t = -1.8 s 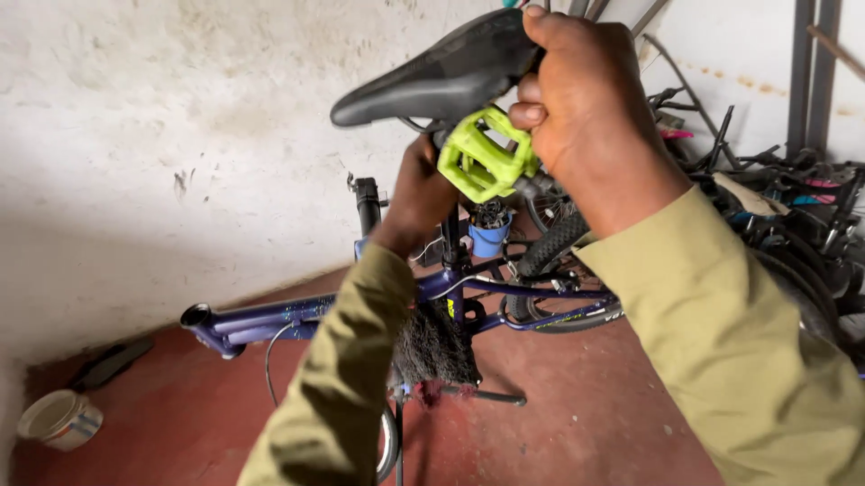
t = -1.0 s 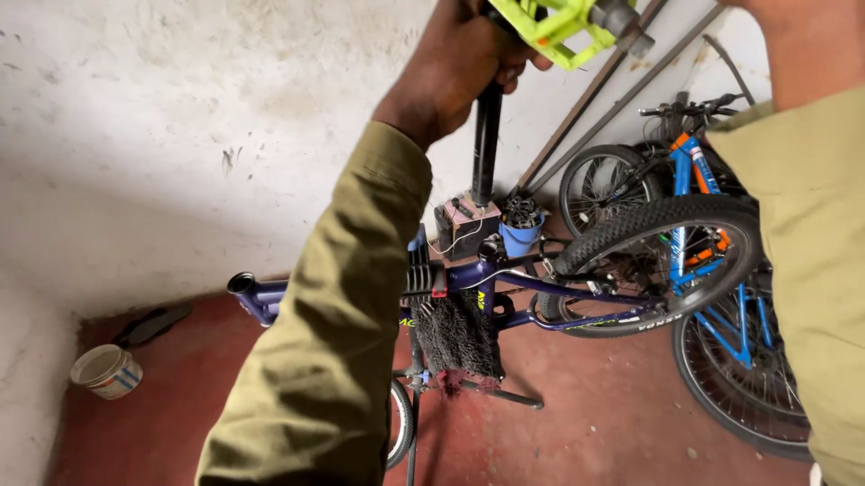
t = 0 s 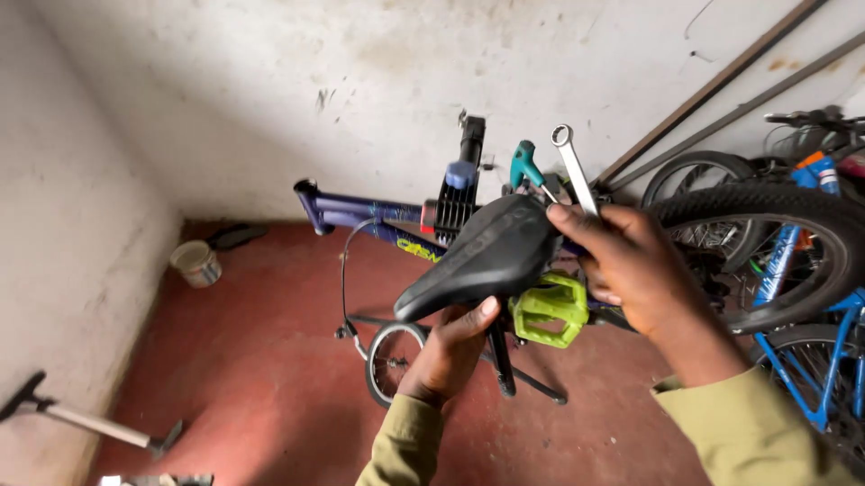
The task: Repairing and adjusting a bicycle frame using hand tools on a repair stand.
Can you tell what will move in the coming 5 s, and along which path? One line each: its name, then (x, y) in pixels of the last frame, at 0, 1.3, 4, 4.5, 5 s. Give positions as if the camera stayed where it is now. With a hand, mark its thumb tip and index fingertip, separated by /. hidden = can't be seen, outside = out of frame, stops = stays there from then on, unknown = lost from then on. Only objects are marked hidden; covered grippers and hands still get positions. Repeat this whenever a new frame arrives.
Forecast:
black saddle with seatpost: (487, 257) (445, 392) hidden hidden hidden
lime green pedal: (549, 309) (469, 396) hidden hidden hidden
teal T-handle hex key: (527, 167) (466, 415) (489, 328) (499, 187) (502, 199)
silver combination wrench: (576, 175) (469, 430) hidden hidden hidden
left hand: (501, 292)/(511, 260) (446, 396)/(451, 392) (505, 332)/(516, 342) (562, 195)/(524, 193) (549, 198)/(525, 187)
right hand: (554, 211)/(560, 227) (470, 438)/(470, 442) (520, 364)/(524, 391) (537, 178)/(552, 204) (511, 181)/(504, 170)

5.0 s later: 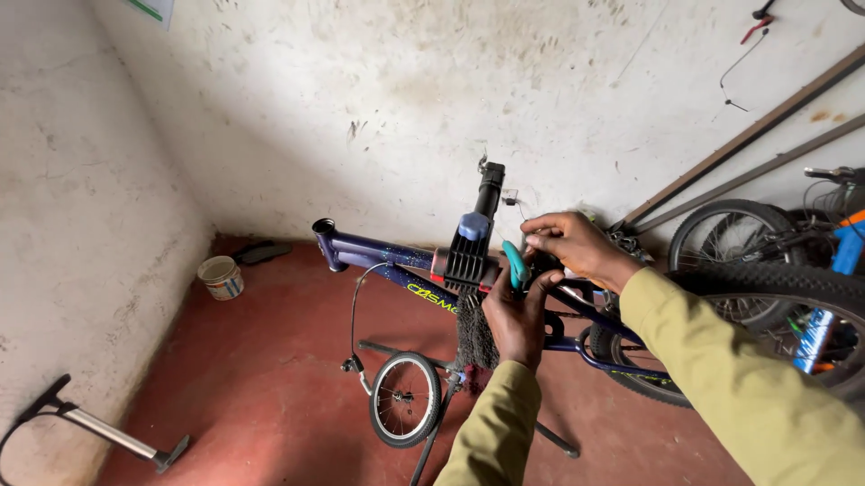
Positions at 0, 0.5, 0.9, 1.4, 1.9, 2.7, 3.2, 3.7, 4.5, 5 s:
teal T-handle hex key: (515, 265) (514, 262) (515, 259) (511, 260) (503, 262) (502, 260) (506, 266) (507, 265) (479, 312) (515, 297)
silver combination wrench: hidden hidden hidden (520, 270) (513, 278) (516, 280) (518, 282) (515, 279) (496, 319) (503, 294)
left hand: (563, 269)/(539, 253) (558, 275)/(534, 282) (558, 273)/(535, 271) (562, 279)/(536, 267) (541, 280)/(518, 250) (522, 286)/(505, 257) (561, 276)/(529, 276) (550, 283)/(529, 272) (509, 308)/(510, 313) (541, 312)/(559, 309)
right hand: (527, 241)/(521, 228) (573, 256)/(554, 247) (547, 215)/(545, 210) (572, 263)/(569, 253) (522, 257)/(542, 255) (528, 250)/(542, 260) (556, 247)/(549, 239) (565, 256)/(560, 242) (564, 319)/(566, 277) (542, 381)/(539, 390)

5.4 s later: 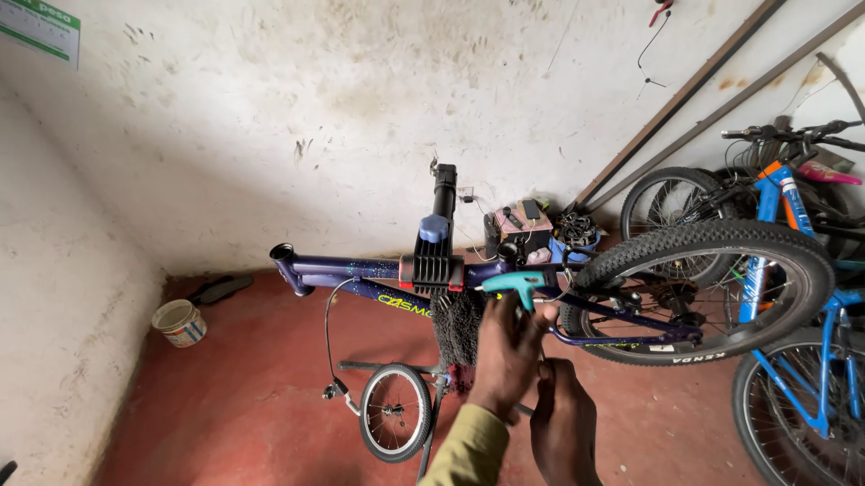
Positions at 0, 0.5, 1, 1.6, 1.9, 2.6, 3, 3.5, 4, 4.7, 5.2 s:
teal T-handle hex key: (519, 286) (541, 278) (531, 279) (522, 295) (534, 287) (551, 252) (609, 282) (558, 223) (509, 333) (510, 357) (509, 340)
silver combination wrench: (481, 271) (484, 247) (480, 255) (475, 294) (475, 291) (476, 294) (477, 293) (487, 265) (481, 264) (484, 309) (485, 313)
left hand: (549, 305)/(523, 312) (507, 244)/(498, 272) (510, 246)/(514, 256) (506, 239)/(501, 262) (497, 235)/(499, 253) (502, 237)/(495, 260) (501, 237)/(505, 248) (509, 265)/(506, 243) (497, 258)/(513, 246) (492, 242)/(503, 272) (489, 242)/(497, 272)
right hand: (547, 378)/(537, 375) (543, 359)/(521, 357) (526, 354)/(507, 356) (514, 369)/(496, 347) (517, 380)/(494, 363) (530, 337)/(514, 342) (548, 340)/(531, 341) (567, 335)/(552, 329) (661, 359)/(589, 329) (638, 323)/(589, 317) (642, 331)/(587, 324)

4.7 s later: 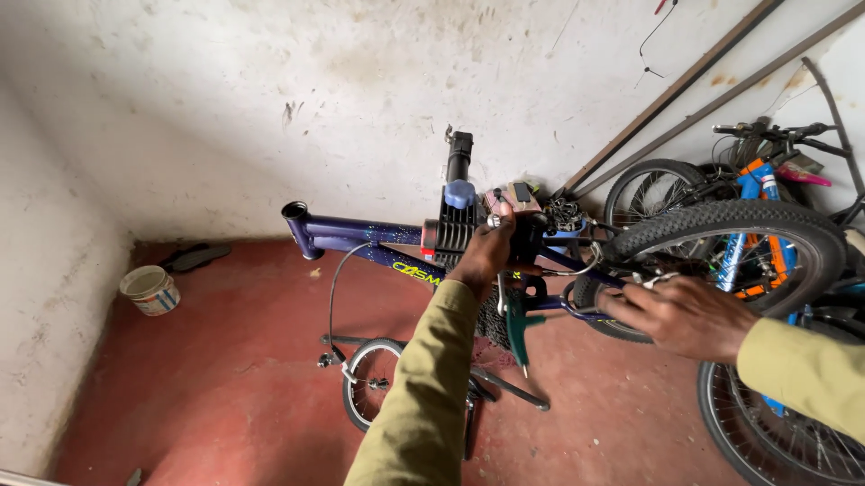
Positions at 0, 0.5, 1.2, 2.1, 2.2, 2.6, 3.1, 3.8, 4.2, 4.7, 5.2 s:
teal T-handle hex key: (520, 324) (521, 307) (533, 291) (549, 304) (551, 252) (554, 258) (557, 332) (556, 348) (579, 348) (566, 309) (584, 363)
left hand: (513, 205)/(521, 237) (509, 205)/(516, 236) (507, 201)/(520, 234) (510, 205)/(525, 230) (511, 204)/(510, 233) (514, 202)/(536, 211) (512, 203)/(526, 228) (515, 200)/(531, 228) (526, 202)/(531, 229) (521, 203)/(525, 224) (525, 202)/(528, 233)
right hand: (652, 292)/(604, 286) (656, 300)/(603, 291) (672, 275)/(619, 264) (659, 270)/(618, 268) (659, 266)/(626, 254) (659, 270)/(628, 264) (643, 303)/(620, 291) (648, 302)/(615, 296) (661, 299)/(646, 311) (654, 275)/(643, 279) (646, 304)/(643, 319)

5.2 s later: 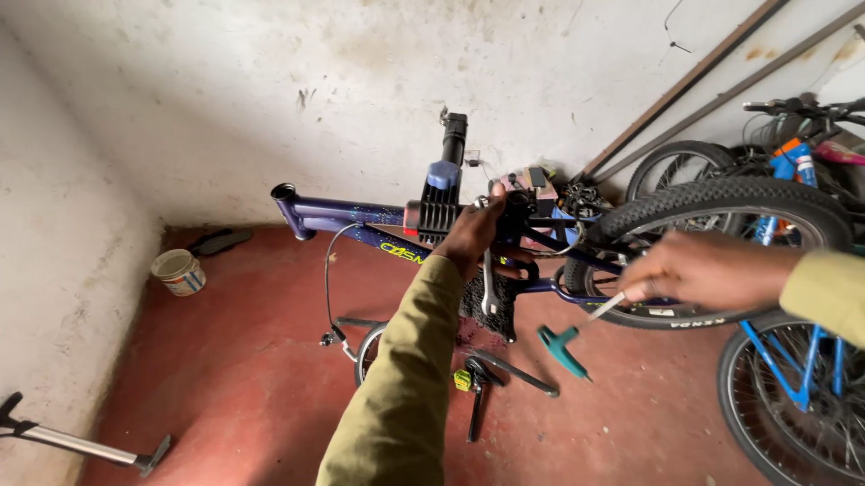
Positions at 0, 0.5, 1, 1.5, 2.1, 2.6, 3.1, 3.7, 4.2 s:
teal T-handle hex key: (562, 347) (537, 235) (539, 272) (566, 328) (553, 221) (546, 234) (537, 266) (559, 297) (546, 170)
silver combination wrench: (487, 262) (480, 266) (487, 268) (482, 207) (483, 210) (483, 270) hidden hidden (483, 268)
left hand: (509, 184)/(514, 216) (505, 186)/(511, 212) (499, 174)/(508, 199) (523, 186)/(495, 204) (517, 185)/(490, 205) (514, 183)/(502, 202) (518, 185)/(502, 207) (517, 185)/(509, 205) (511, 187)/(491, 205)
right hand: (626, 288)/(627, 304) (640, 224)/(610, 231) (629, 245)/(613, 252) (617, 255)/(623, 272) (643, 208)/(630, 217) (628, 210)/(617, 213) (616, 234)/(618, 242) (631, 231)/(618, 234) (649, 171)/(633, 168)

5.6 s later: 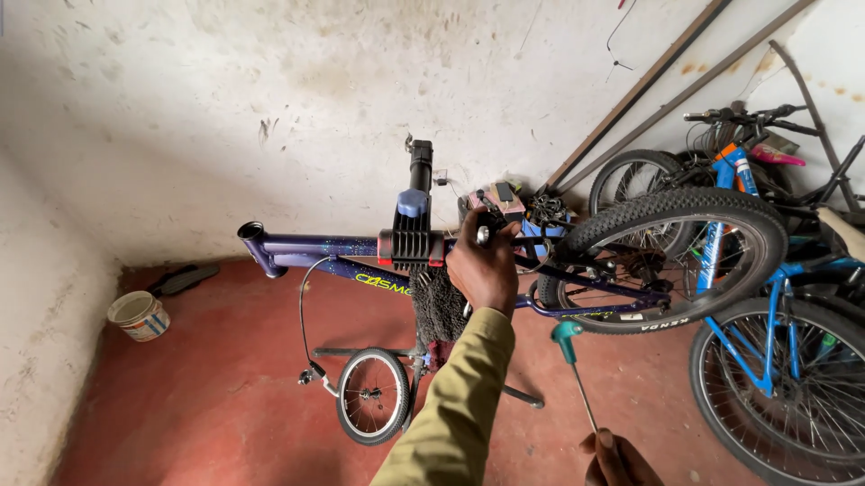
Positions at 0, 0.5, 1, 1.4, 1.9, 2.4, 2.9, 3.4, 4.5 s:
teal T-handle hex key: (566, 339) (476, 285) (401, 218) (405, 231) (405, 224) (460, 230) (468, 226) (458, 223) (458, 215)
silver combination wrench: (482, 236) (491, 327) (407, 255) (416, 267) (417, 260) (468, 265) (476, 256) (465, 252) (465, 245)
left hand: (507, 223)/(489, 210) (521, 297)/(528, 310) (432, 231)/(432, 224) (440, 236)/(435, 227) (439, 232)/(435, 228) (490, 233)/(489, 230) (531, 222)/(505, 221) (521, 231)/(469, 221) (526, 223)/(490, 214)
right hand: (602, 434)/(578, 457) (525, 380)/(505, 377) (504, 244)/(494, 205) (471, 240)/(484, 227) (500, 200)/(497, 216) (499, 201)/(494, 212) (492, 191)/(505, 207) (483, 196)/(506, 209) (498, 202)/(493, 205)

